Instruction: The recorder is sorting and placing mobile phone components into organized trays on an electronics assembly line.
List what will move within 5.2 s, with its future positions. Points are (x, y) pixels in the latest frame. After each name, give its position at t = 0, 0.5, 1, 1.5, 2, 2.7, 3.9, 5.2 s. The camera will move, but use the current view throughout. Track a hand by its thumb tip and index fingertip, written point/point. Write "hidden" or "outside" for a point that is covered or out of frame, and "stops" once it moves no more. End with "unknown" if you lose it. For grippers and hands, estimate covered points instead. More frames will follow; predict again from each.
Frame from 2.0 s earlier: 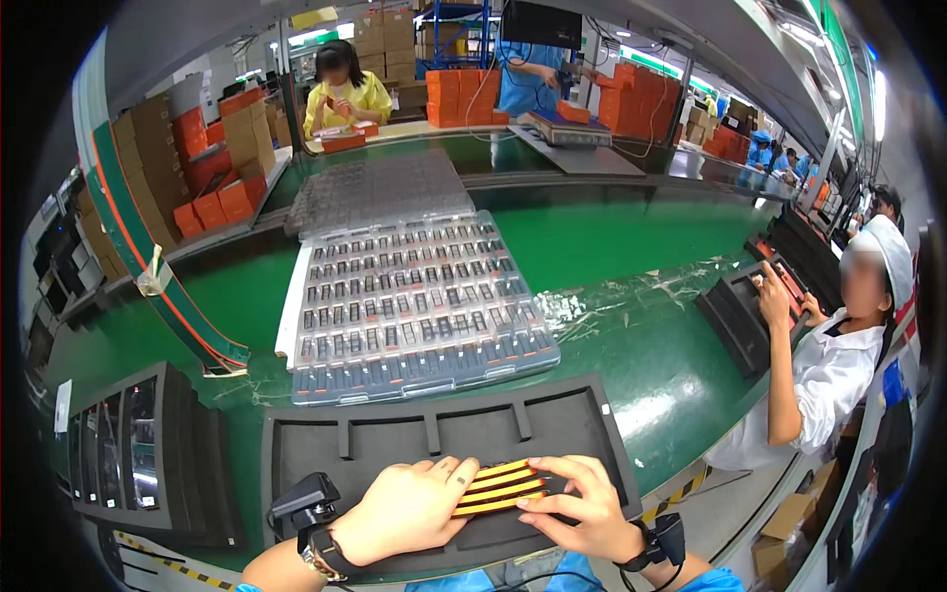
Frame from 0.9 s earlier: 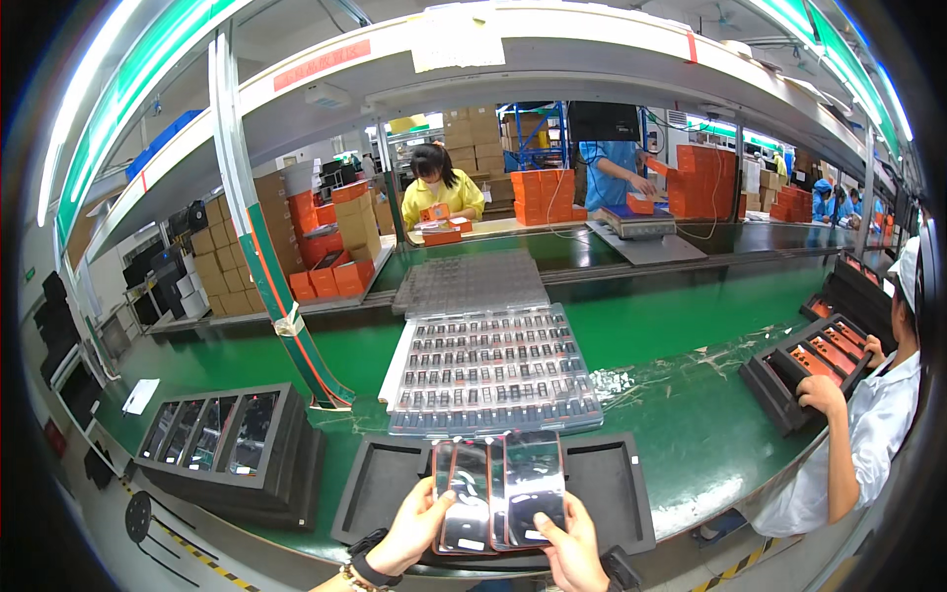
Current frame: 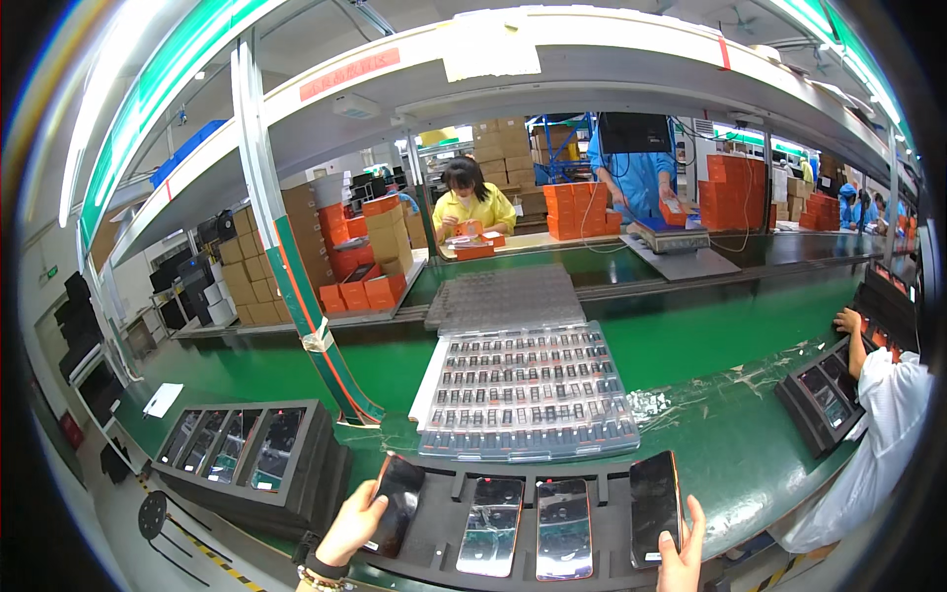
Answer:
black foam four-slot tray: (525, 525) (525, 525) (561, 549) (748, 505) (737, 470) (724, 451) stops
black foam four-slot tray: (237, 448) (237, 448) (237, 448) (237, 448) (237, 448) (246, 461) (509, 530) (522, 525)
orange-edged smartphone: (394, 505) (414, 515) (440, 520) (703, 432) (704, 400) (693, 387) stops
orange-edged smartphone: (491, 525) (491, 525) (525, 545) (735, 485) (728, 444) (715, 426) stops
orange-edged smartphone: (564, 528) (564, 528) (608, 556) (767, 530) (749, 491) (736, 472) stops
orange-edged smartphone: (656, 509) (632, 524) (681, 554) (795, 564) (767, 538) (755, 516) stops
orange-edged smartphone: (180, 438) (180, 438) (180, 438) (180, 438) (180, 438) (180, 438) (180, 438) (444, 518)
left hand: (385, 498)/(386, 487) (380, 515)/(363, 504) (387, 531)/(388, 511) (646, 422)/(650, 404) (397, 470)/(392, 437) (303, 510)/(294, 491) (400, 552)/(377, 511) (459, 532)/(434, 499)
right hand: (666, 534)/(683, 499) (680, 533)/(695, 506) (721, 544)/(707, 534) outside/(793, 584) (778, 559)/(785, 549) (752, 543)/(802, 528) (642, 561)/(661, 525) (630, 546)/(629, 530)

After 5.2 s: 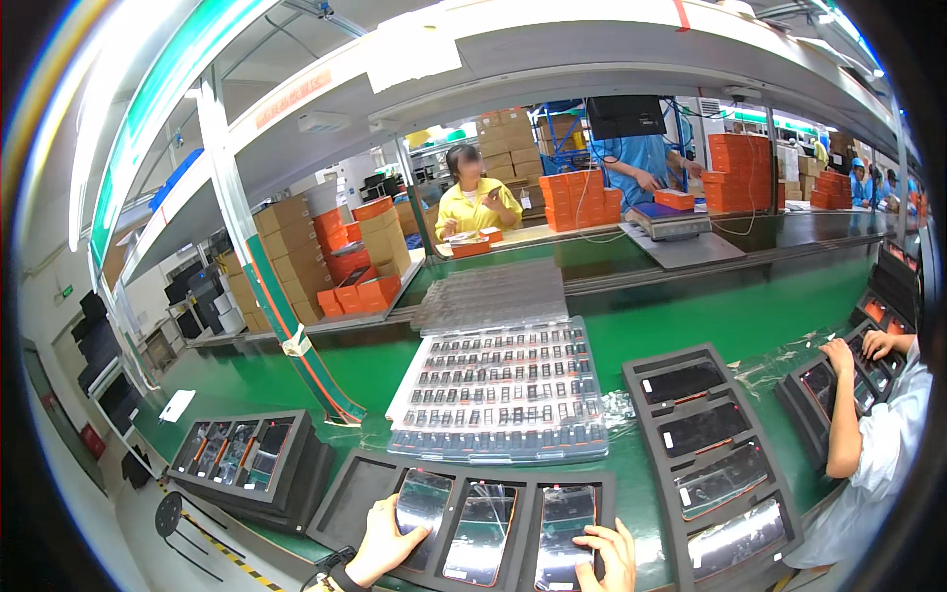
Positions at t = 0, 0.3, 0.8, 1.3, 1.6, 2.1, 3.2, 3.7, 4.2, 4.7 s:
orange-edged smartphone: (422, 515) (419, 518) (428, 512) (501, 538) (503, 545) (506, 545) (568, 590) outside (486, 563) (415, 565)
orange-edged smartphone: hidden hidden hidden hidden hidden hidden (529, 569) (565, 577) hidden hidden
left hand: (426, 530)/(405, 497) (407, 509)/(400, 495) (445, 515)/(439, 495) (499, 539)/(478, 499) (503, 539)/(489, 508) (505, 508)/(489, 489) (554, 533)/(560, 530) (592, 532)/(599, 534) (499, 538)/(502, 499) (499, 555)/(518, 519)
right hand: (585, 562)/(586, 544) (582, 558)/(584, 545) (583, 559)/(584, 547) (580, 558)/(581, 547) (579, 558)/(581, 544) (582, 555)/(581, 551) (599, 549)/(608, 526) (602, 557)/(618, 530) (638, 546)/(638, 528) (567, 521)/(560, 512)

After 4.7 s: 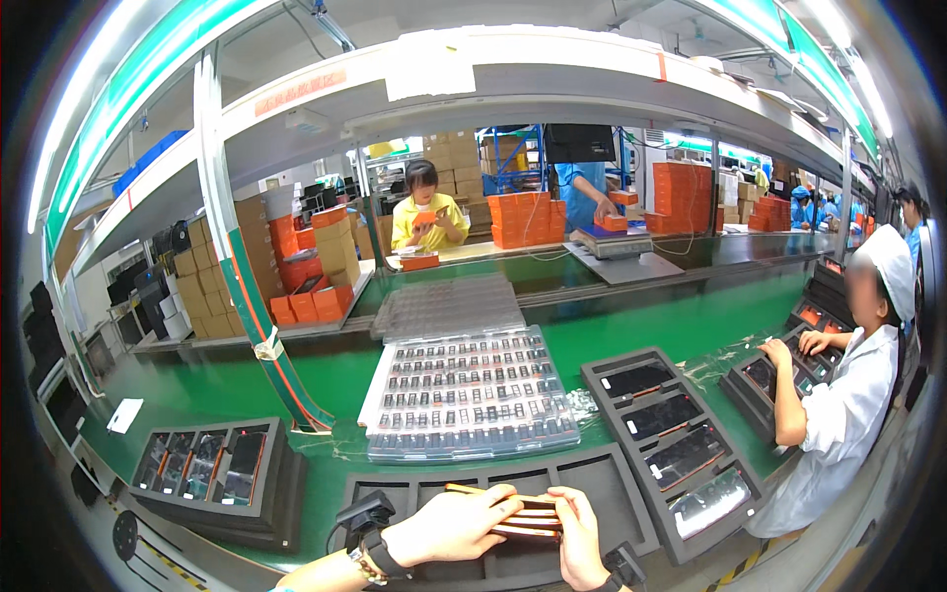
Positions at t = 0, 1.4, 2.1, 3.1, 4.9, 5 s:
orange-edged smartphone: (518, 515) (501, 511) (506, 519) (504, 539) (492, 532) (492, 532)
orange-edged smartphone: hidden hidden (508, 511) (504, 529) (494, 525) (494, 525)
orange-edged smartphone: hidden hidden (511, 502) (509, 522) (500, 518) (500, 519)
orange-edged smartphone: hidden hidden (510, 492) (508, 512) (499, 511) (499, 512)
left hand: (502, 541)/(515, 505) (468, 537)/(480, 493) (480, 533)/(472, 497) (478, 548)/(485, 507) stops
right hand: (560, 501)/(551, 494) (547, 508)/(542, 502) (631, 520)/(650, 491) (475, 394)/(452, 391) (433, 400)/(429, 396) (434, 403)/(428, 398)

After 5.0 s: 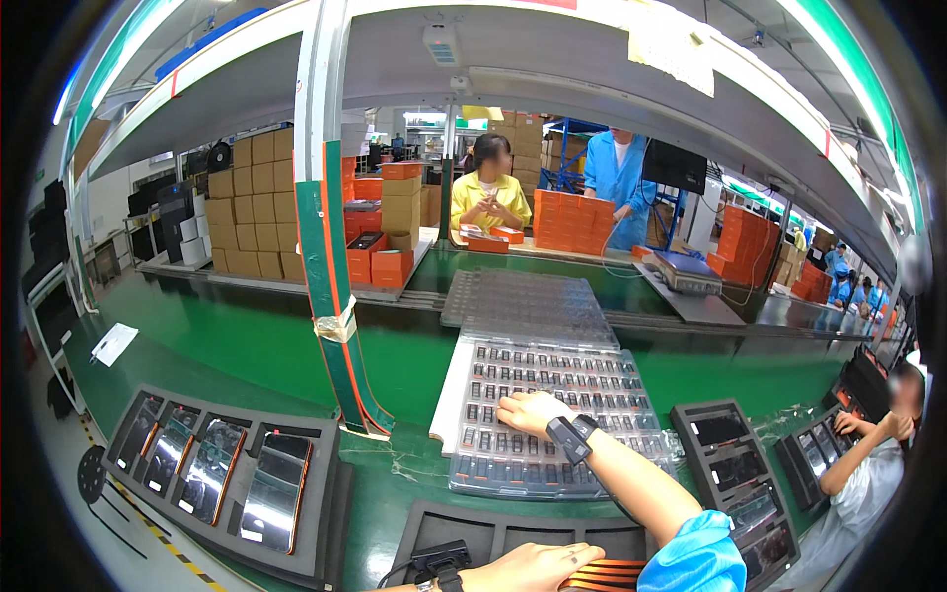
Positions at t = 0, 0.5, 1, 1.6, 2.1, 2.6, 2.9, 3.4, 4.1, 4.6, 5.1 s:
small SIM card trays: hidden hidden hidden (488, 416) (627, 494) (675, 560) (678, 560) (674, 559) (674, 557) (676, 559) (674, 551)
right hand: (514, 419)/(508, 413) (513, 420)/(505, 414) (504, 416)/(499, 410) (500, 420)/(496, 414) (631, 508)/(628, 501) (682, 564)/(689, 549) (689, 566)/(686, 568) (700, 561)/(704, 565) (701, 558)/(703, 549) (682, 568)/(687, 561) (678, 558)/(680, 555)

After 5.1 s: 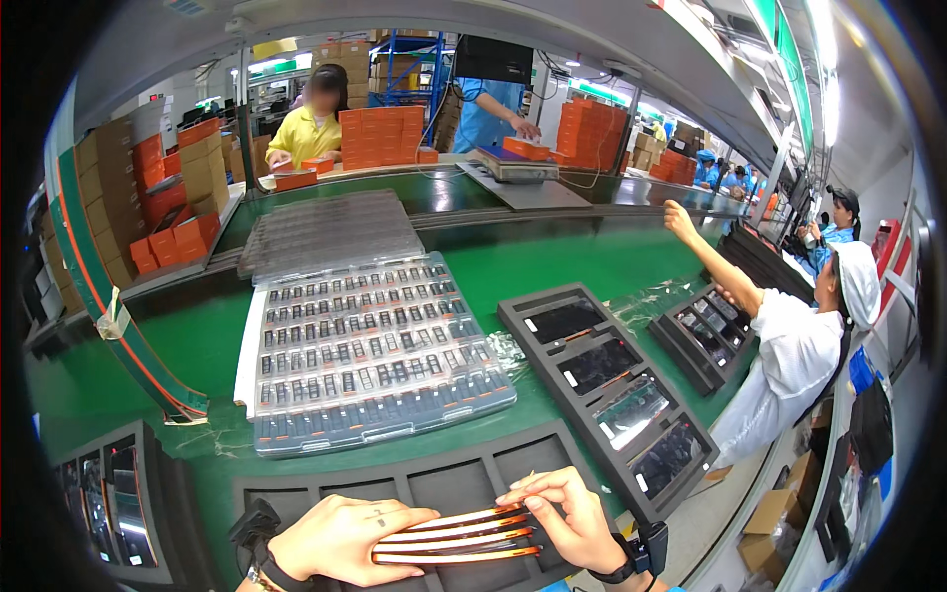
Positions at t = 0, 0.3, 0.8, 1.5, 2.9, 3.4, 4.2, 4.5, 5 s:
small SIM card trays: (524, 488) (526, 484) (530, 482) (530, 483) (536, 512) (512, 507) (533, 494) stops
right hand: (532, 496)/(533, 493) (521, 500)/(522, 495) (523, 500)/(526, 501) (514, 537)/(512, 511) (539, 512)/(560, 505) (518, 513)/(517, 508) (519, 549)/(517, 522) (523, 543)/(511, 512) (549, 497)/(535, 490)

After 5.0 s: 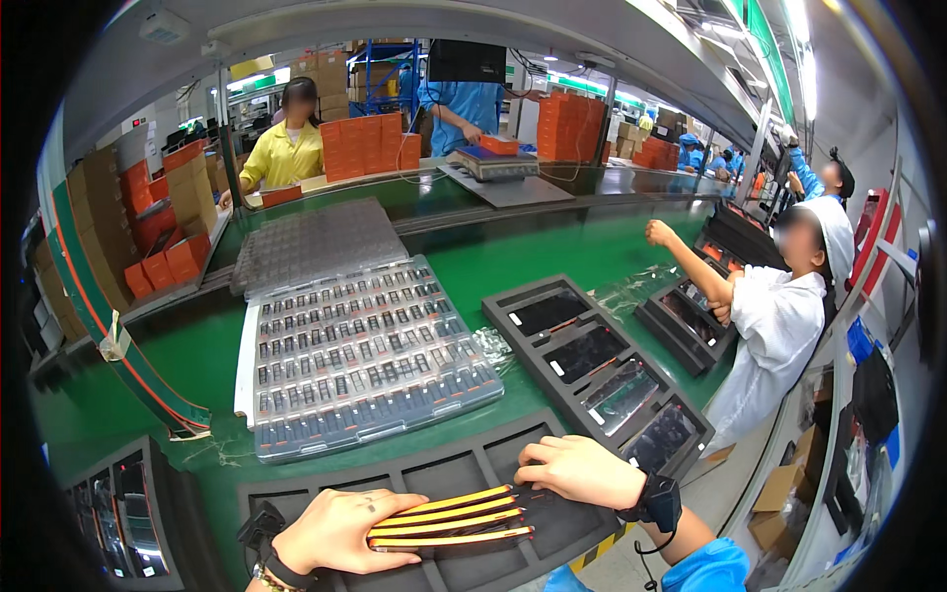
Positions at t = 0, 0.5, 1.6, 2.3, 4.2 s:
small SIM card trays: (525, 485) (522, 483) (512, 508) (511, 508) (516, 529)
right hand: (542, 485)/(527, 480) (547, 487)/(538, 485) (518, 506)/(522, 500) (509, 536)/(509, 517) (522, 528)/(532, 524)

